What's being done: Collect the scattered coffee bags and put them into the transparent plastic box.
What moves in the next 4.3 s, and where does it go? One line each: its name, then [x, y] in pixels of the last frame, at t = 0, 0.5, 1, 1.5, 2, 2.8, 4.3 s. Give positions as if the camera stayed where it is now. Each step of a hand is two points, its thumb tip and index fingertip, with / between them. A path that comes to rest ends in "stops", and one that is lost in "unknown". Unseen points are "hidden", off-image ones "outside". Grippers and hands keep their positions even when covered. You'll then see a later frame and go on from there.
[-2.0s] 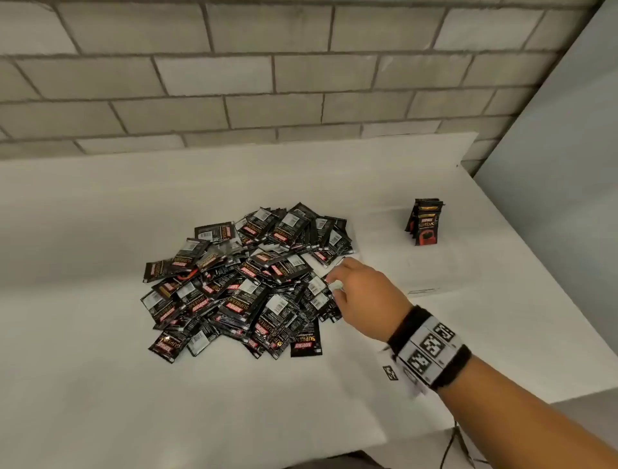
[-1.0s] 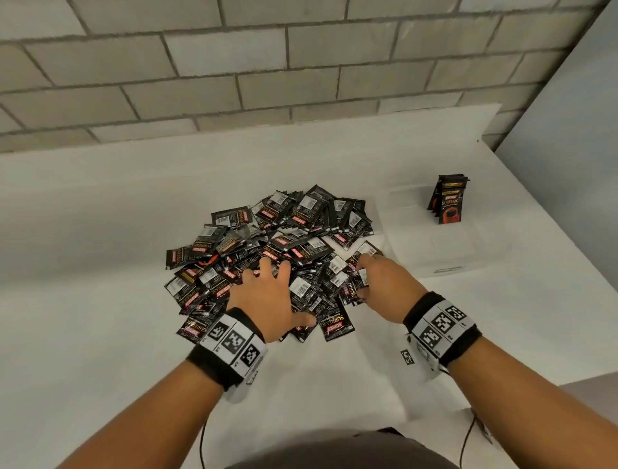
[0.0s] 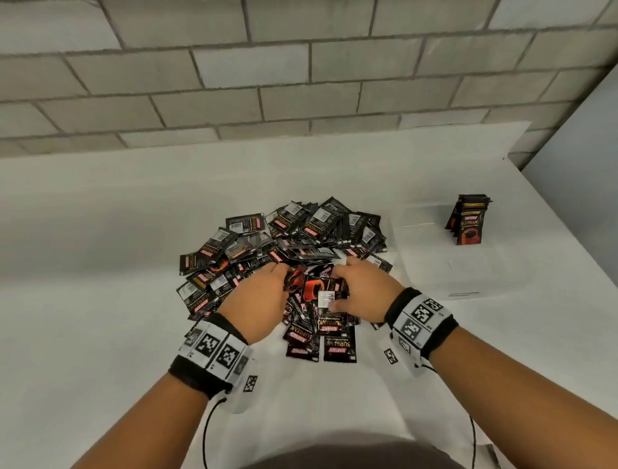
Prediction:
bunch of black coffee bags: [328, 298] [409, 214] [434, 268] [434, 268] hidden hidden hidden
bunch of black coffee bags: [295, 280] [292, 262] [367, 262] [462, 234] [456, 248] [447, 269] hidden
bunch of black coffee bags: hidden hidden hidden hidden [323, 282] [318, 274] [433, 257]
left hand: [284, 290]/[290, 271] [291, 275]/[291, 248] [363, 279]/[359, 243] [317, 289]/[298, 238] [319, 303]/[314, 254] [306, 346]/[298, 263] [304, 304]/[314, 272]
right hand: [327, 308]/[329, 274] [416, 218]/[425, 211] [398, 259]/[396, 220] [471, 225]/[480, 204] [382, 263]/[379, 248] [341, 281]/[332, 273] [326, 353]/[332, 295]

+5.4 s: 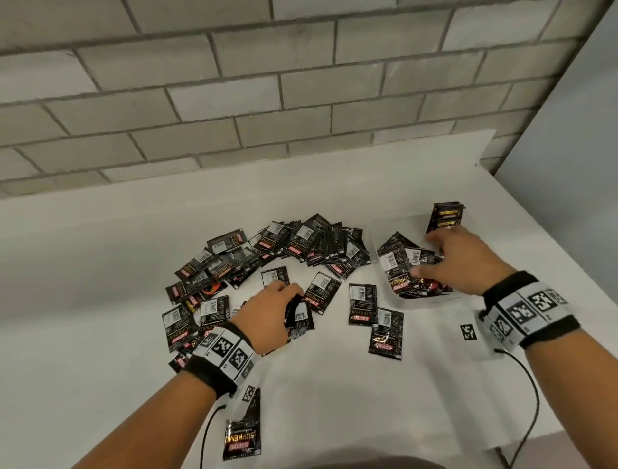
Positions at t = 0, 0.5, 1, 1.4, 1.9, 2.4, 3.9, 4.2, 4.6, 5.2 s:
bunch of black coffee bags: [295, 311] [291, 305] [287, 298] [286, 239] [405, 239] [401, 249] [404, 267] stops
bunch of black coffee bags: hidden hidden hidden hidden hidden hidden [343, 330] [351, 329] [331, 333] [311, 345]
bunch of black coffee bags: hidden hidden hidden hidden hidden hidden [265, 327] [261, 313] [199, 344] [247, 353]
left hand: [293, 328]/[302, 295] [293, 330]/[300, 295] [280, 309]/[290, 284] [288, 247]/[291, 217] [406, 253]/[407, 213] [391, 261]/[389, 235] [265, 341]/[267, 304] [264, 319]/[263, 304] [199, 354]/[203, 329] [244, 364]/[248, 346]
right hand: [411, 273]/[424, 240] [333, 313]/[302, 286] [328, 305]/[307, 279] [324, 309]/[317, 300] [446, 291]/[452, 292] [442, 277]/[437, 266] [356, 331]/[330, 320] [366, 331]/[347, 304] [337, 327]/[325, 318] [332, 349]/[313, 332]

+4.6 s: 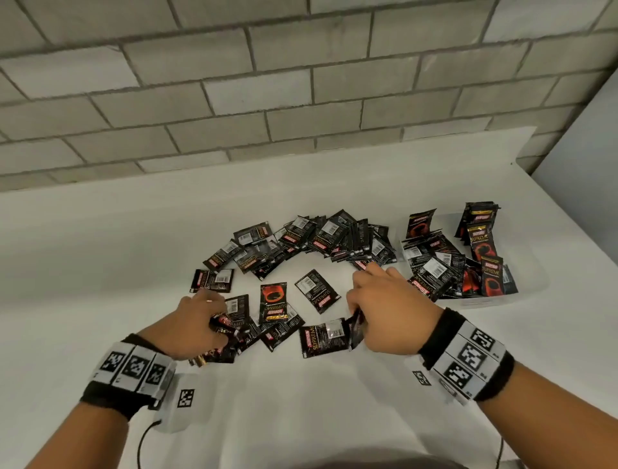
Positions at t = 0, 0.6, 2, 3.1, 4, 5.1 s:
bunch of black coffee bags: [355, 329] [334, 340] [445, 264] [440, 265] hidden hidden
bunch of black coffee bags: [225, 332] [271, 343] [294, 311] [353, 227] hidden hidden
bunch of black coffee bags: hidden hidden hidden hidden [318, 253] [337, 273]
left hand: [225, 341]/[229, 318] [268, 354]/[272, 337] [294, 323]/[303, 301] [359, 225]/[361, 215] [271, 277]/[240, 241] [322, 297]/[339, 247]
right hand: [363, 323]/[350, 313] [356, 345]/[337, 327] [449, 278]/[460, 253] [462, 265]/[461, 252] [338, 290]/[327, 262] [338, 308]/[358, 253]

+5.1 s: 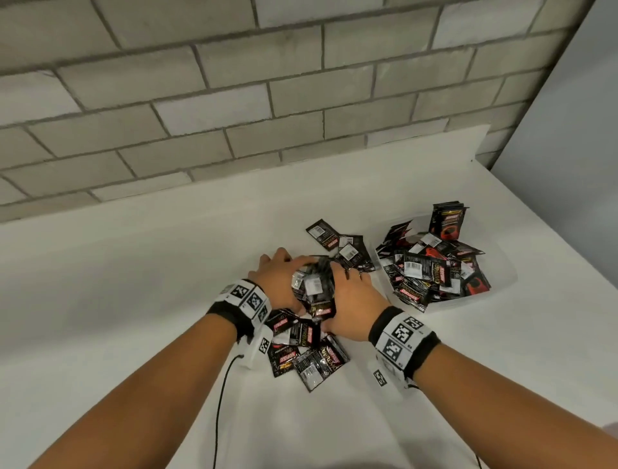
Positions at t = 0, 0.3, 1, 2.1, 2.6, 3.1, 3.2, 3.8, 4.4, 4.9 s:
bunch of black coffee bags: [315, 287] [312, 294] [269, 270] [414, 226] [422, 249] [434, 258] stops
bunch of black coffee bags: hidden hidden hidden hidden hidden [350, 332] [357, 342] [324, 345] [326, 323] [323, 326]
bunch of black coffee bags: hidden hidden hidden hidden hidden hidden hidden hidden [252, 360] [278, 347]
left hand: [302, 314]/[314, 260] [306, 325]/[312, 272] [277, 275]/[270, 261] [433, 241]/[418, 206] [437, 290]/[422, 197] [313, 368]/[286, 293] [323, 405]/[296, 311] [320, 373]/[319, 328] [251, 385]/[252, 349] [288, 370]/[275, 333]
right hand: [319, 325]/[334, 265] [309, 341]/[320, 262] [319, 307]/[331, 292] [445, 243]/[447, 231] [431, 260]/[429, 229] [376, 342]/[365, 329] [387, 353]/[370, 329] [336, 358]/[326, 318] [339, 334]/[337, 314] [341, 348]/[324, 311]

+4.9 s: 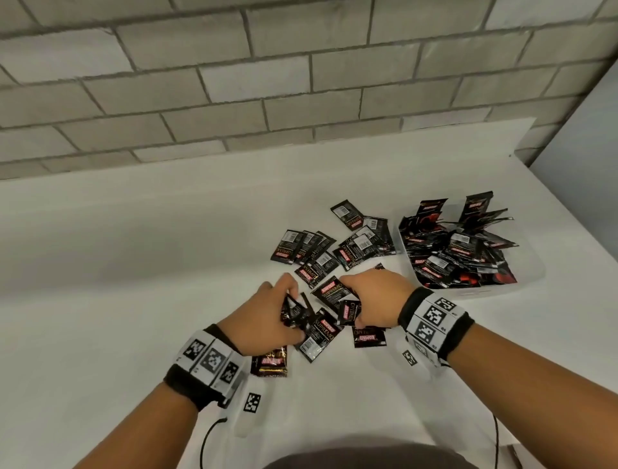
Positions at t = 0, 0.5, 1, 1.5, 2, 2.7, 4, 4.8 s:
bunch of black coffee bags: [340, 300] [431, 190] [450, 238] hidden hidden hidden hidden hidden
bunch of black coffee bags: [295, 313] [317, 319] [318, 295] [471, 241] [457, 228] [451, 229] hidden hidden
bunch of black coffee bags: [302, 248] [302, 248] [302, 248] [302, 248] [302, 248] [335, 257] [354, 241] [461, 206]
left hand: [304, 334]/[295, 298] [320, 335]/[316, 300] [315, 312]/[325, 293] [463, 266]/[484, 221] [460, 276]/[479, 194] [335, 277]/[346, 245] [351, 265]/[354, 234] [475, 171]/[458, 186]
right hand: [356, 321]/[342, 286] [421, 223]/[442, 187] [448, 244]/[462, 224] [506, 226]/[491, 207] [474, 254]/[482, 237] [391, 296]/[379, 262] [461, 235]/[466, 224] [445, 213]/[455, 180]

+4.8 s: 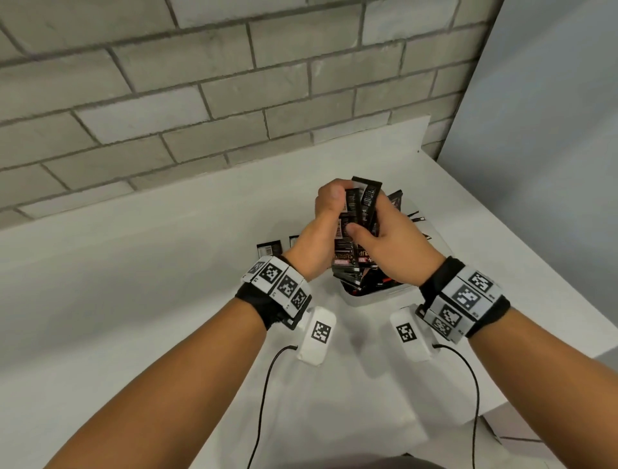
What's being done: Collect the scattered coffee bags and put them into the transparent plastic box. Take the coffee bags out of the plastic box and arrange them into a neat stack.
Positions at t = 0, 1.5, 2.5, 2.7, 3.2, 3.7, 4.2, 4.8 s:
transparent plastic box: [386, 256] [385, 255] [350, 287] [327, 308] [319, 314] stops
neat stack of coffee bags: hidden [393, 205] [369, 235] [345, 251] [336, 255] stops
bunch of black coffee bags: [357, 218] [390, 244] hidden hidden hidden hidden hidden hidden
black coffee bag: [269, 250] [288, 246] [347, 337] [332, 380] [332, 380] [326, 440] [318, 344] hidden
left hand: [356, 187]/[358, 196] [272, 239]/[277, 232] [341, 299]/[356, 275] [337, 331]/[337, 297] [279, 284]/[274, 255] [263, 306]/[266, 279] [294, 367]/[285, 293] [315, 284]/[315, 254]
right hand: [349, 225]/[353, 191] [427, 243]/[411, 226] [410, 304]/[405, 277] [392, 322]/[385, 293] [350, 424]/[322, 386] [336, 436]/[325, 405] [332, 347]/[327, 346] [363, 285]/[357, 263]

